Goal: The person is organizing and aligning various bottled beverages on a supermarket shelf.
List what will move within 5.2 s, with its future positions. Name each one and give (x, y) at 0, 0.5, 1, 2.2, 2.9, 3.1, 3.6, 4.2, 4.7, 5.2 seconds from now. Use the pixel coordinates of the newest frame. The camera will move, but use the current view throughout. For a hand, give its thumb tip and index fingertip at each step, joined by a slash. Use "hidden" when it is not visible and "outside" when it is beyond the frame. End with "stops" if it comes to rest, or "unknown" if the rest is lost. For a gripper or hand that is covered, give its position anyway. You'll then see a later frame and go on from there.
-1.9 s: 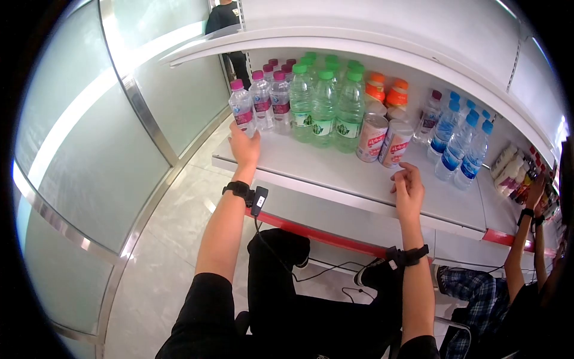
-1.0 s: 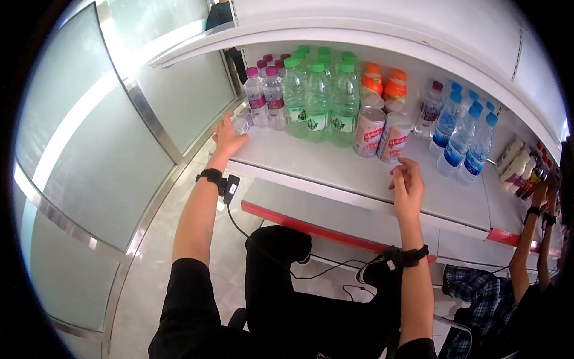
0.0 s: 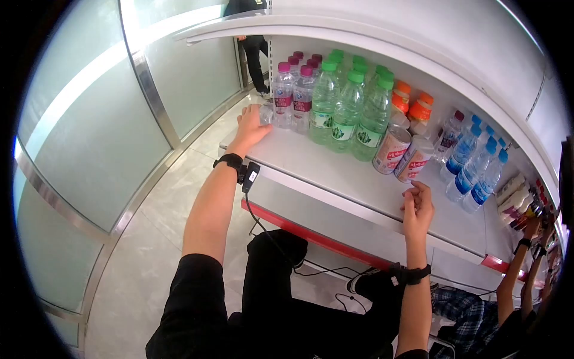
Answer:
left hand: (269, 124)/(259, 103) (267, 121)/(254, 104) (269, 121)/(256, 103) (270, 120)/(256, 106) (272, 121)/(260, 105) (280, 119)/(265, 98) (307, 117)/(272, 86) (305, 116)/(270, 85) (303, 116)/(268, 85) (272, 107)/(254, 102)

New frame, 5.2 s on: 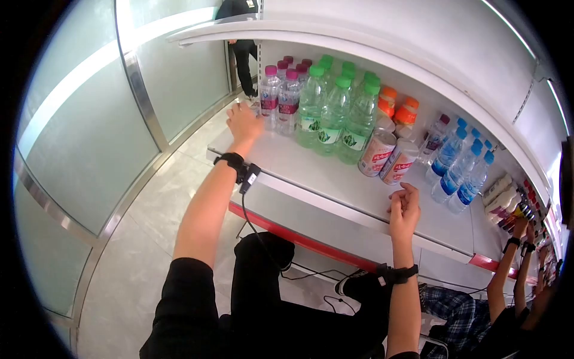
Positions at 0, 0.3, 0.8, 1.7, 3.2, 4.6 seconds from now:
small water bottle with magenta cap: (254, 109) (246, 114) (241, 113) (227, 116) (260, 83) hidden
left hand: (260, 110)/(242, 104) (249, 119)/(233, 120) (243, 128)/(226, 124) (240, 142)/(221, 135) (260, 102)/(252, 98) (263, 124)/(253, 110)

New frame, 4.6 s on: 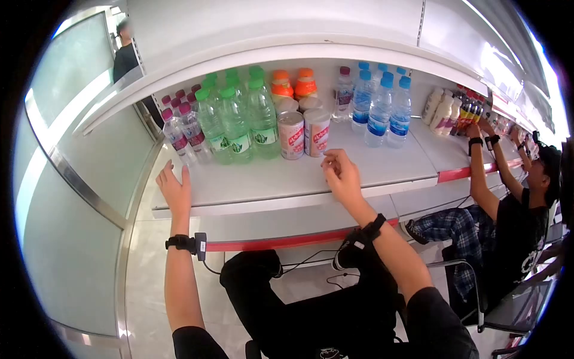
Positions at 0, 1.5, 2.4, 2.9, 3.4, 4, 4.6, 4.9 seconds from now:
small water bottle with magenta cap: (343, 94) (349, 130) (180, 164) (159, 148) (163, 123) (159, 109) stops
left hand: (182, 166)/(168, 158) (185, 169)/(171, 165) (202, 186)/(181, 174) (176, 164)/(163, 162) (174, 151)/(173, 142) (185, 150)/(172, 147) (191, 143)/(173, 143) (204, 148)/(190, 150)
right hand: (326, 165)/(326, 153) (350, 96)/(358, 82) (292, 165)/(296, 149) (289, 167)/(293, 154) stops

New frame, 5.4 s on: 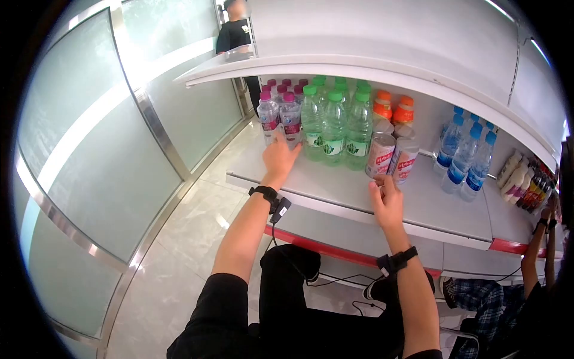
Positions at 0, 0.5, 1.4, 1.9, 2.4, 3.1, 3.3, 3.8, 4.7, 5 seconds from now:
water bottle with blue cap: (460, 161) (460, 161) (460, 161) (460, 161) (460, 161) (460, 161) (460, 161) (460, 161) (430, 149) (418, 131)
left hand: (300, 142)/(282, 134) (291, 140)/(273, 130) (295, 137)/(273, 122) (295, 140)/(276, 126) (293, 135)/(257, 120) (297, 141)/(272, 126) (302, 158)/(291, 146) (302, 160)/(297, 152) (301, 160)/(299, 157) (301, 160)/(299, 157)
right hand: (372, 181)/(377, 177) (371, 182)/(377, 177) (373, 181)/(378, 176) (372, 181)/(377, 176) (373, 182)/(377, 177) (373, 183)/(378, 177) (375, 181)/(380, 176) (455, 180)/(476, 173) (428, 162)/(440, 160) (419, 149)/(429, 145)

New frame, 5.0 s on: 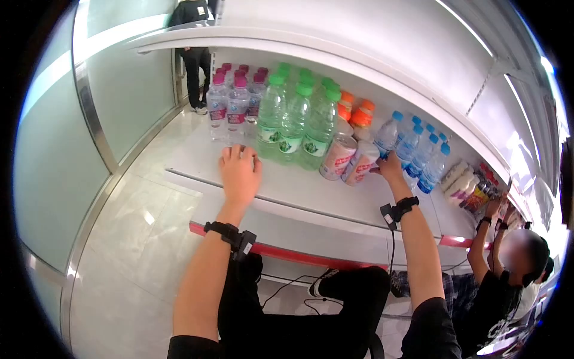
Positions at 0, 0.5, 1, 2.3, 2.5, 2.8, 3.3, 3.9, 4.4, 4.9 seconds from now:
water bottle with blue cap: (387, 137) (382, 129) (390, 122) stops
water bottle with blue cap: (431, 171) (431, 171) (432, 174) (397, 137) stops
water bottle with blue cap: hidden hidden hidden (434, 167) (434, 167) (431, 166) (429, 175) (387, 154) stops
right hand: (374, 153)/(382, 149) (368, 151)/(371, 140) (429, 186)/(441, 182) (379, 167)/(385, 158) (405, 178)/(415, 171) (419, 175)/(430, 172) (416, 190)/(428, 185) (373, 174)/(387, 171) (407, 170)/(422, 168) (411, 170)/(424, 165)

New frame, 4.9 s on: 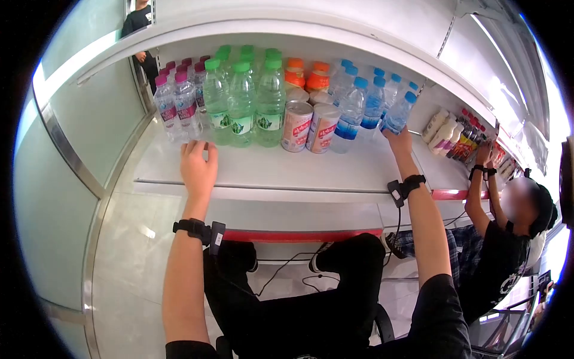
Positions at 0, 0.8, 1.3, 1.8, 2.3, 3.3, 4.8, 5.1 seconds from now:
water bottle with blue cap: (396, 116) (382, 116) (374, 115) (368, 105) (367, 103) (365, 105) (369, 100) (369, 100)
water bottle with blue cap: (390, 93) (390, 93) (390, 93) (390, 93) (390, 93) (390, 93) (391, 110) (396, 121)
right hand: (384, 126)/(399, 119) (370, 126)/(374, 123) (363, 128)/(366, 123) (359, 122)/(366, 117) (355, 125)/(367, 119) (352, 128)/(367, 121) (386, 110)/(407, 105) (381, 122)/(405, 114)

